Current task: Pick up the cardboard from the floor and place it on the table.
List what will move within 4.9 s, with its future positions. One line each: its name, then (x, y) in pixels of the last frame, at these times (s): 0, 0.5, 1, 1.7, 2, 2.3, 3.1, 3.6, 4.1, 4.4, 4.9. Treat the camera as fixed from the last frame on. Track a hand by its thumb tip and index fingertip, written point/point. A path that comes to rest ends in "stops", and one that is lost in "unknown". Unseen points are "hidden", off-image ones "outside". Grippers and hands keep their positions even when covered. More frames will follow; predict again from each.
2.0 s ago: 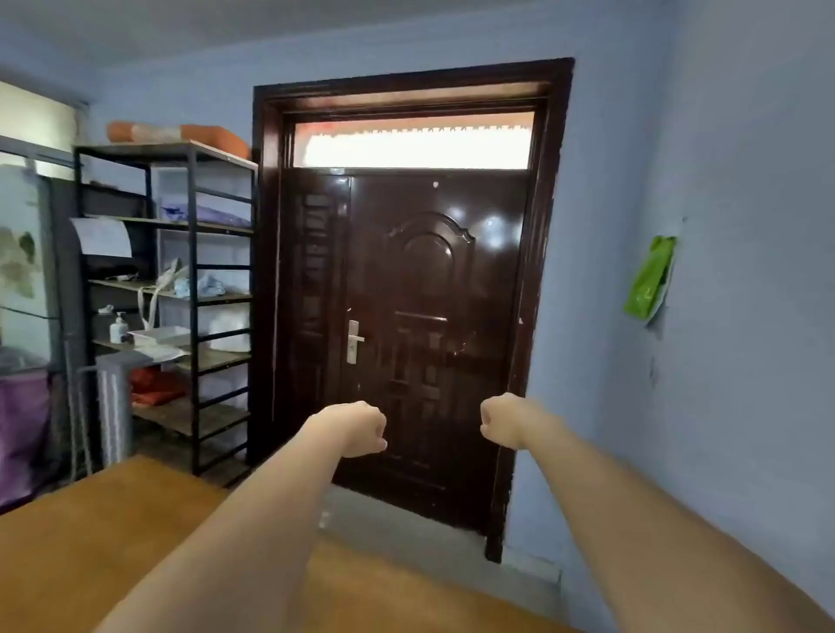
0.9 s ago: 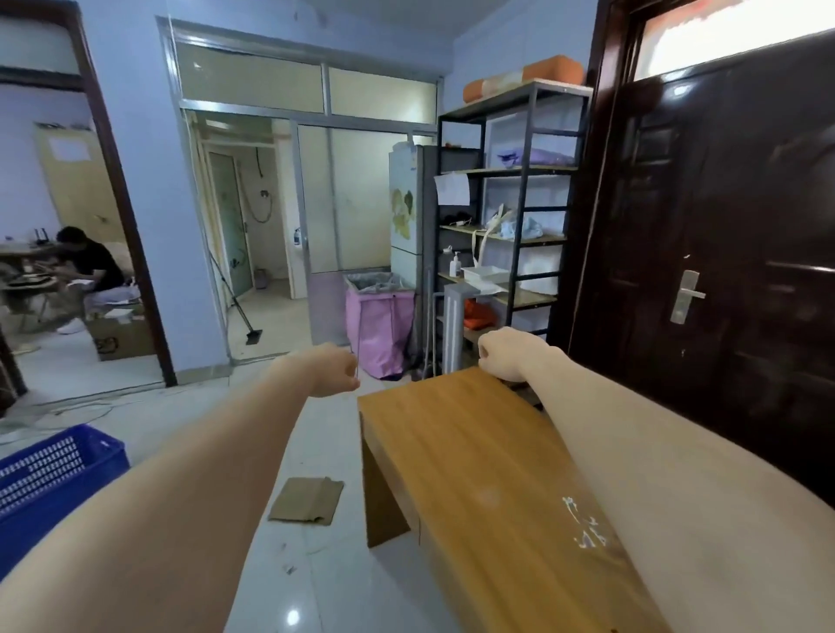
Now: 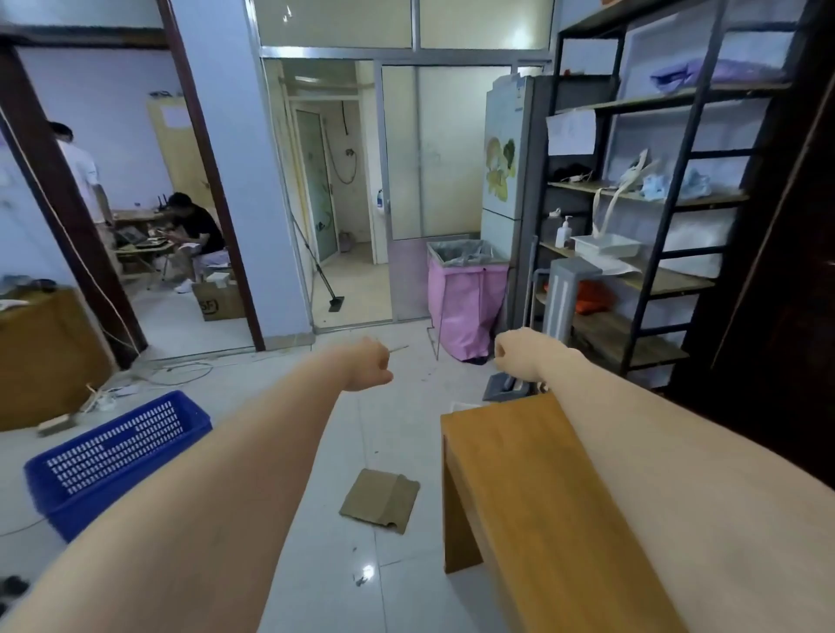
brown cardboard box: (380, 499) (380, 499) (380, 499) (380, 499) (380, 499) (380, 499) (380, 499) (382, 497) (387, 391) (401, 305) (461, 175)
left hand: (390, 370)/(378, 369) (374, 355)/(363, 356) (381, 305)/(376, 308) (392, 296)/(387, 300) (381, 337)/(377, 342) (371, 378)/(368, 384) (361, 471)/(352, 473) (363, 482)/(358, 485) (372, 376)/(368, 379) (384, 295)/(379, 298) (446, 160)/(441, 169)
right hand: (503, 358)/(505, 362) (465, 334)/(467, 335) (455, 300)/(456, 304) (441, 298)/(445, 302) (431, 334)/(434, 340) (423, 377)/(426, 383) (404, 483)/(415, 485) (408, 490)/(412, 498) (418, 385)/(422, 394) (431, 298)/(438, 306) (504, 159)/(509, 164)

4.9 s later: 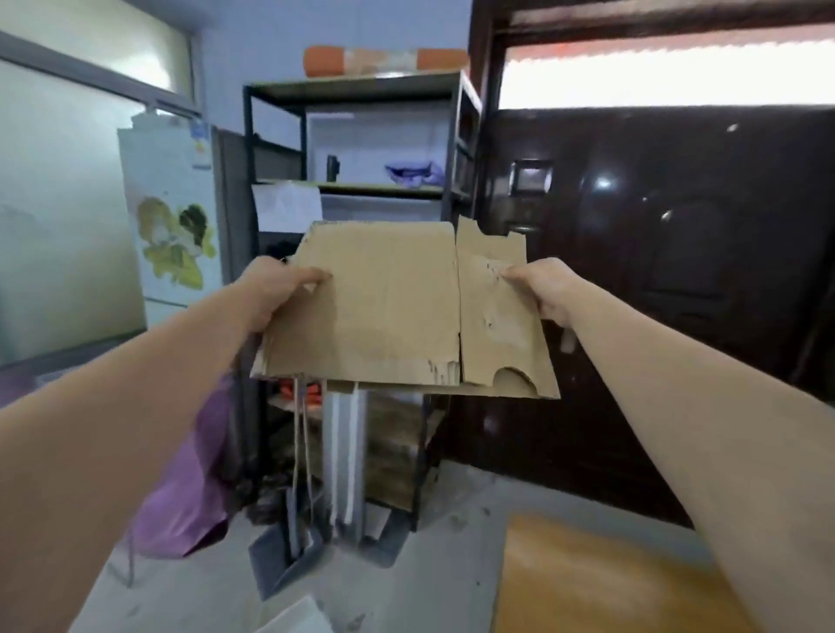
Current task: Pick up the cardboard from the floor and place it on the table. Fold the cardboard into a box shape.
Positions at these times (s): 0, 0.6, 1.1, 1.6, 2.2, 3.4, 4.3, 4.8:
brown cardboard box: (404, 308) outside outside outside outside outside outside outside
left hand: (326, 272)/(301, 288) outside outside outside outside outside outside outside
right hand: (487, 277)/(490, 285) outside unknown

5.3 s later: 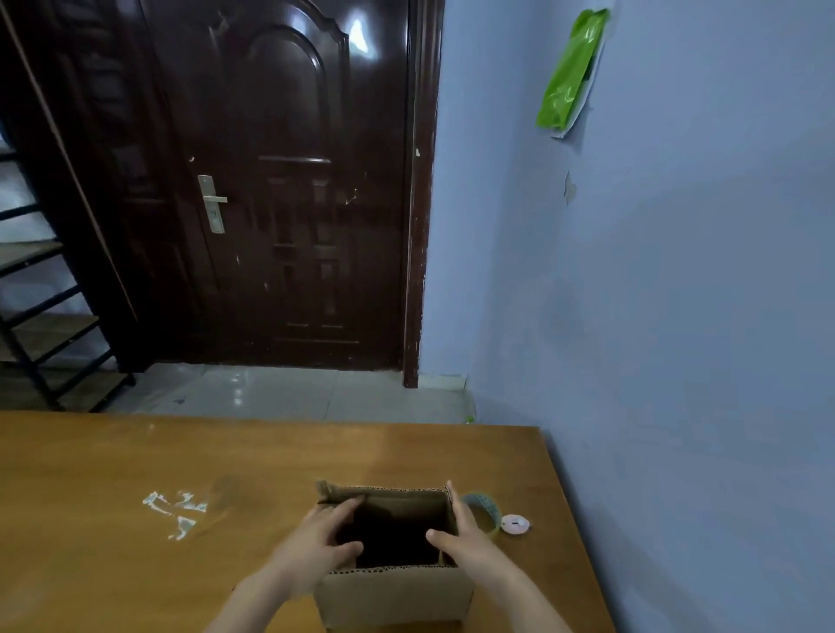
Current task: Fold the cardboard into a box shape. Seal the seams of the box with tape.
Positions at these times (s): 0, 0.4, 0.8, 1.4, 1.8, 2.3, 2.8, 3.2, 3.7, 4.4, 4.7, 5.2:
brown cardboard box: (394, 559) (389, 554) (390, 554) (381, 566) (376, 565) (379, 563) (398, 575) (372, 579) (375, 574) stops
left hand: (362, 539)/(365, 490) (371, 568)/(368, 465) (370, 548)/(363, 484) (349, 545)/(338, 507) (347, 537)/(312, 478) (336, 530)/(341, 514) (343, 545)/(332, 528) (316, 554)/(304, 524) (320, 556)/(337, 520) (377, 548)/(364, 512) stops
right hand: (423, 526)/(449, 477) (419, 524)/(440, 494) (433, 536)/(436, 508) (430, 529)/(449, 491) (442, 505)/(425, 501) (431, 535)/(427, 510) (447, 538)/(450, 528) (416, 550)/(429, 537) (415, 546)/(429, 529) (454, 529)/(463, 524) (457, 513)/(474, 518) (466, 507)/(478, 527)

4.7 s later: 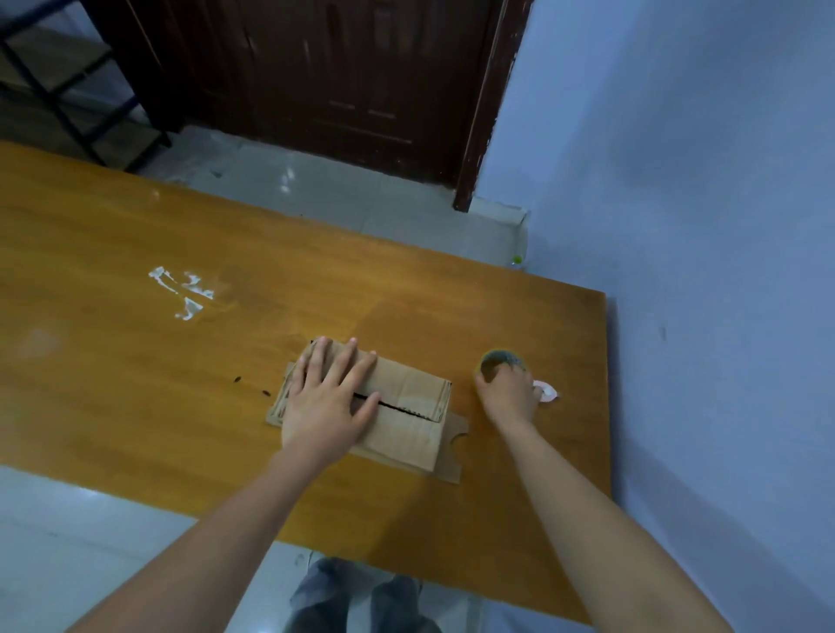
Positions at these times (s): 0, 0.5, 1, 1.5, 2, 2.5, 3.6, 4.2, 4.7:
brown cardboard box: (374, 411) (374, 415) (376, 422) (361, 426) (361, 426) (361, 426) (361, 426) (357, 420) (354, 416)
yellow tape roll: (500, 367) (495, 381) (503, 403) (427, 395) (390, 398) (432, 393) (455, 419) (446, 423) (442, 420)
left hand: (379, 390)/(371, 350) (377, 391)/(370, 350) (369, 380)/(364, 346) (430, 353)/(442, 317) (345, 264)/(356, 286) (300, 247)/(319, 253) (297, 347)/(314, 352) (306, 363)/(323, 366) (301, 358)/(318, 365)
right hand: (479, 369)/(496, 376) (492, 367)/(499, 392) (515, 355)/(492, 370) (437, 311)/(412, 341) (404, 340)/(403, 346) (493, 352)/(468, 411) (475, 391)/(483, 417) (463, 400)/(475, 420) (449, 394)/(466, 414)

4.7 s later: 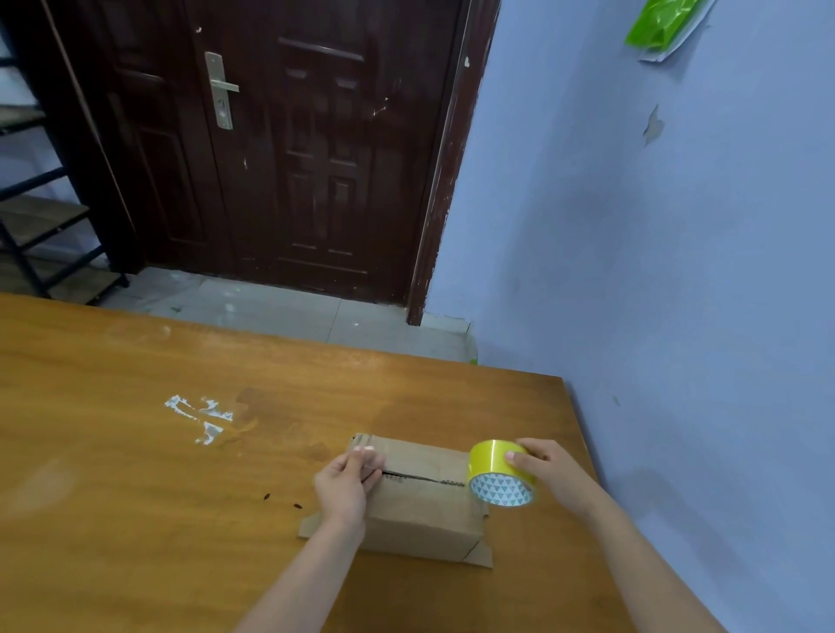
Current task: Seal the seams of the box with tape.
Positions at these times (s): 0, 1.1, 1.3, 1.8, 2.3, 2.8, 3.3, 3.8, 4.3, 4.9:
yellow tape roll: (502, 474) (511, 495) (511, 497) (509, 501) (507, 498) (506, 501) (504, 503) (535, 499) (530, 485) (557, 482)
left hand: (357, 453)/(374, 457) (329, 456)/(345, 456) (330, 454)/(347, 456) (331, 455)/(347, 457) (329, 456)/(346, 458) (327, 461)/(340, 464) (342, 443)/(359, 447) (357, 445)/(369, 448) (331, 423)/(346, 427) (335, 438)/(350, 442)
right hand: (500, 454)/(509, 474) (492, 478)/(505, 466) (489, 479)/(506, 476) (485, 485)/(500, 487) (481, 485)/(493, 461) (480, 489)/(494, 465) (484, 492)/(499, 467) (525, 501)/(542, 510) (516, 468)/(537, 485) (536, 463)/(564, 481)

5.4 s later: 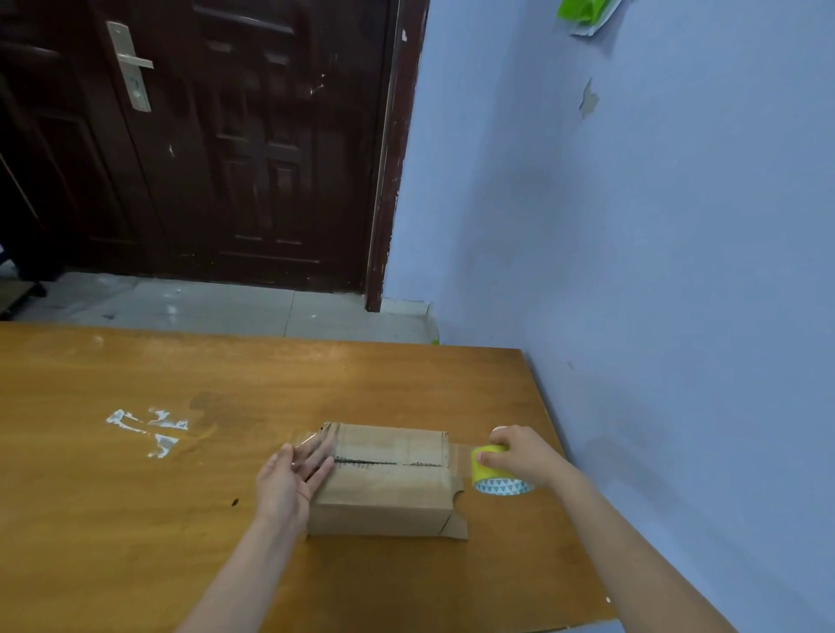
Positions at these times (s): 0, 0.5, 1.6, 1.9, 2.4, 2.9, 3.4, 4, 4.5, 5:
brown cardboard box: (385, 480) (385, 482) (379, 481) (379, 481) (376, 479) (369, 477) (375, 473) (374, 479) (370, 469) (369, 469)
yellow tape roll: (501, 470) (484, 481) (477, 486) (476, 488) (475, 489) (466, 490) (460, 493) (461, 496) (465, 497) (464, 502)
left hand: (290, 443)/(303, 443) (283, 457)/(308, 445) (273, 435)/(297, 440) (273, 450)/(296, 454) (301, 462)/(310, 467) (283, 459)/(291, 464) (329, 417)/(314, 414) (309, 428)/(302, 419) (438, 468)/(420, 443) (431, 469)/(413, 439)
right hand: (476, 454)/(502, 464) (459, 465)/(475, 474) (449, 466)/(461, 465) (448, 469)/(455, 466) (447, 468)/(459, 466) (442, 472)/(460, 481) (439, 474)/(458, 484) (451, 488)/(443, 478) (449, 491)/(447, 486) (458, 490)/(476, 505)

